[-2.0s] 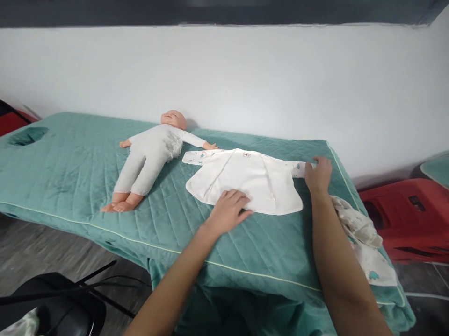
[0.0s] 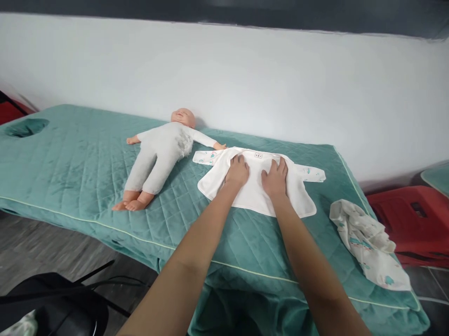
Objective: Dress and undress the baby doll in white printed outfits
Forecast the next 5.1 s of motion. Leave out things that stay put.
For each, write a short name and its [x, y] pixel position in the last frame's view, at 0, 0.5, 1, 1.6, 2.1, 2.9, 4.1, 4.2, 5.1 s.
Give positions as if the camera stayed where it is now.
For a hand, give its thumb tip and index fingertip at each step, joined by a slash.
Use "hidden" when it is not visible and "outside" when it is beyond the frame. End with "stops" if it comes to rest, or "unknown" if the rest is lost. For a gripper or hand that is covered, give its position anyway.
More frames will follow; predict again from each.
baby doll: [163, 147] [163, 147] [163, 147] [163, 147] [169, 145] [267, 171] [273, 180] [275, 181] [273, 176]
white printed baby shirt: [256, 182] [258, 182] [257, 182] [255, 185] [255, 185] [255, 185] [244, 185] [244, 186] [243, 180]
left hand: [246, 164]/[243, 157] [244, 165]/[242, 151] [244, 165]/[244, 160] [142, 147]/[141, 142] [147, 138]/[159, 149] [252, 171]/[253, 174] [220, 156]/[222, 157] [219, 156]/[220, 157] [221, 164]/[219, 162]
right hand: [265, 171]/[271, 160] [270, 171]/[279, 159] [267, 173]/[271, 161] [210, 140]/[214, 130] [176, 113]/[191, 113] [272, 139]/[284, 135] [239, 156]/[244, 153] [241, 157]/[246, 153] [277, 151]/[279, 144]

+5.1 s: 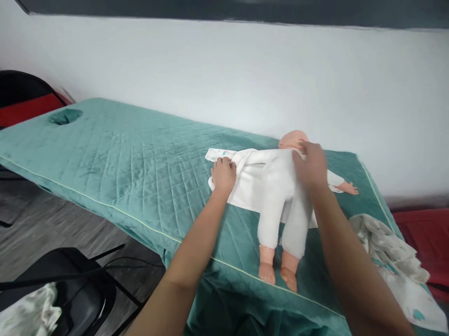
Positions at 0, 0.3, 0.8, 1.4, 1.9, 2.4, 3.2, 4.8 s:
baby doll: [287, 182] [287, 182] [287, 182] [273, 180] [273, 177] [273, 177] [273, 177] [267, 172]
white printed baby shirt: [254, 182] [253, 182] [254, 182] [270, 177] [264, 169] [265, 170] [263, 178] [282, 180]
left hand: [233, 163]/[231, 162] [241, 166]/[237, 167] [262, 156]/[262, 156] [274, 154]/[276, 153] [284, 189]/[284, 181] [250, 193]/[255, 187] [284, 148]/[280, 147] [309, 175]/[310, 173]
right hand: [295, 155]/[296, 148] [320, 171]/[317, 175] [313, 170]/[310, 169] [292, 174]/[290, 164] [292, 175]/[290, 165] [291, 175]/[290, 165] [289, 173]/[288, 163] [353, 167]/[327, 170]

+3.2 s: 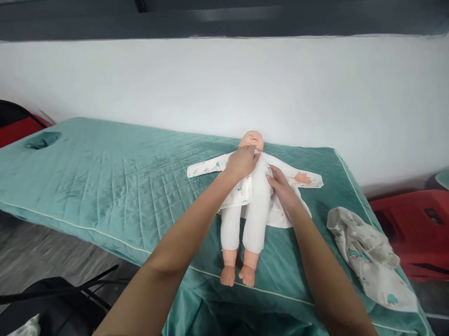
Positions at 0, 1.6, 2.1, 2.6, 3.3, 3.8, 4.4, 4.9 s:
baby doll: [250, 183] [246, 176] [244, 176] [246, 185] stops
white printed baby shirt: [246, 182] [265, 182] [268, 183] [262, 178] [248, 177] [242, 178] [248, 179] [248, 181]
left hand: [258, 152]/[257, 151] [287, 174]/[289, 173] [286, 174]/[286, 173] [263, 163]/[264, 160] [251, 148]/[258, 145] [222, 173]/[226, 171] [222, 212]/[224, 194] [217, 210]/[221, 203]
right hand: [266, 176]/[266, 165] [324, 163]/[303, 168] [329, 158]/[301, 163] [273, 184]/[273, 163] [256, 202]/[252, 190] [250, 194]/[249, 177] [272, 211]/[277, 200] [274, 214]/[277, 207]

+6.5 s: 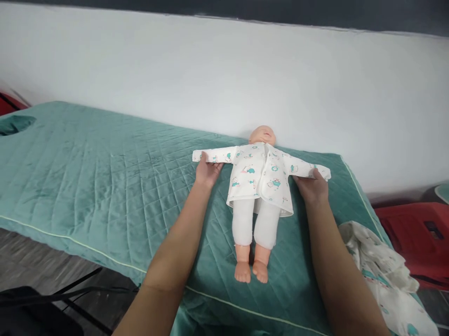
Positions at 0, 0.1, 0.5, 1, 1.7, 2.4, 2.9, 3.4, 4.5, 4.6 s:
white printed baby shirt: [260, 175] [260, 175] [261, 175] [260, 175] [261, 177] [265, 176] [265, 176] [265, 175] [262, 188] [262, 188]
white printed baby pants: [384, 273] [384, 273] [384, 273] [384, 273] [384, 273] [384, 273] [384, 273] [384, 273] [370, 262] [374, 264]
left hand: [204, 151]/[213, 151] [202, 152]/[208, 151] [197, 153]/[201, 152] [194, 156]/[195, 153] [246, 205]/[248, 191] [244, 197]/[247, 190] [249, 200]/[254, 190] [223, 181]/[223, 183] [219, 203]/[214, 197] [225, 209]/[225, 205]
right hand: [314, 168]/[309, 161] [318, 169]/[313, 162] [322, 172]/[322, 166] [324, 171]/[330, 166] [273, 208]/[271, 200] [283, 208]/[279, 207] [276, 204]/[276, 200] [293, 198]/[292, 200] [377, 268]/[389, 273] [379, 264]/[387, 270]

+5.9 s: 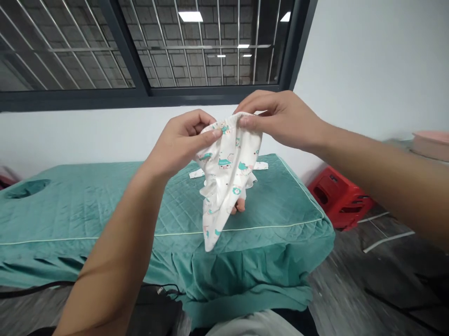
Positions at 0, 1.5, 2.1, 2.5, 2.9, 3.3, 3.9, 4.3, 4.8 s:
white printed baby pants: [226, 173] [230, 189] [235, 189] [237, 188] [233, 204] [236, 214] [235, 201] [234, 195] [234, 190]
left hand: [223, 132]/[213, 129] [233, 189]/[236, 185] [231, 189]/[235, 181] [237, 184]/[240, 181] [238, 193]/[238, 192] [242, 205]/[243, 204] [238, 193]/[241, 184] [234, 186]/[239, 178] [233, 178]/[235, 175]
right hand: [236, 125]/[241, 128] [237, 168]/[232, 172] [237, 169]/[233, 171] [239, 173]/[238, 171] [240, 199]/[240, 198] [243, 207]/[245, 204] [249, 197]/[250, 195] [247, 190]/[248, 189] [248, 180]/[247, 179]

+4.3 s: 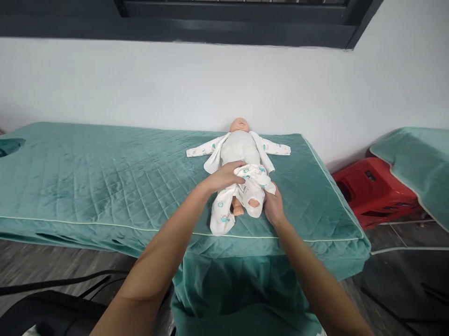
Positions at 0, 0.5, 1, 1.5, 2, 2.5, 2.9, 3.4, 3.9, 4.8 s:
white printed baby pants: [243, 194] [243, 187] [237, 185] [237, 183] [233, 187] [237, 184] [235, 187] [248, 197] [250, 207] [243, 210]
left hand: [245, 182]/[253, 170] [244, 169]/[247, 163] [231, 166]/[230, 160] [233, 176]/[235, 170] [225, 165]/[224, 166] [230, 173]/[231, 172] [225, 169]/[226, 171] [236, 190]/[236, 187] [240, 219]/[234, 215] [231, 215]/[233, 216]
right hand: [261, 187]/[262, 185] [264, 173]/[263, 170] [257, 175]/[255, 164] [236, 155]/[241, 160] [232, 178]/[224, 171] [234, 166]/[236, 166] [231, 174]/[227, 173] [237, 181]/[236, 180] [241, 189]/[239, 190] [238, 196]/[243, 193]

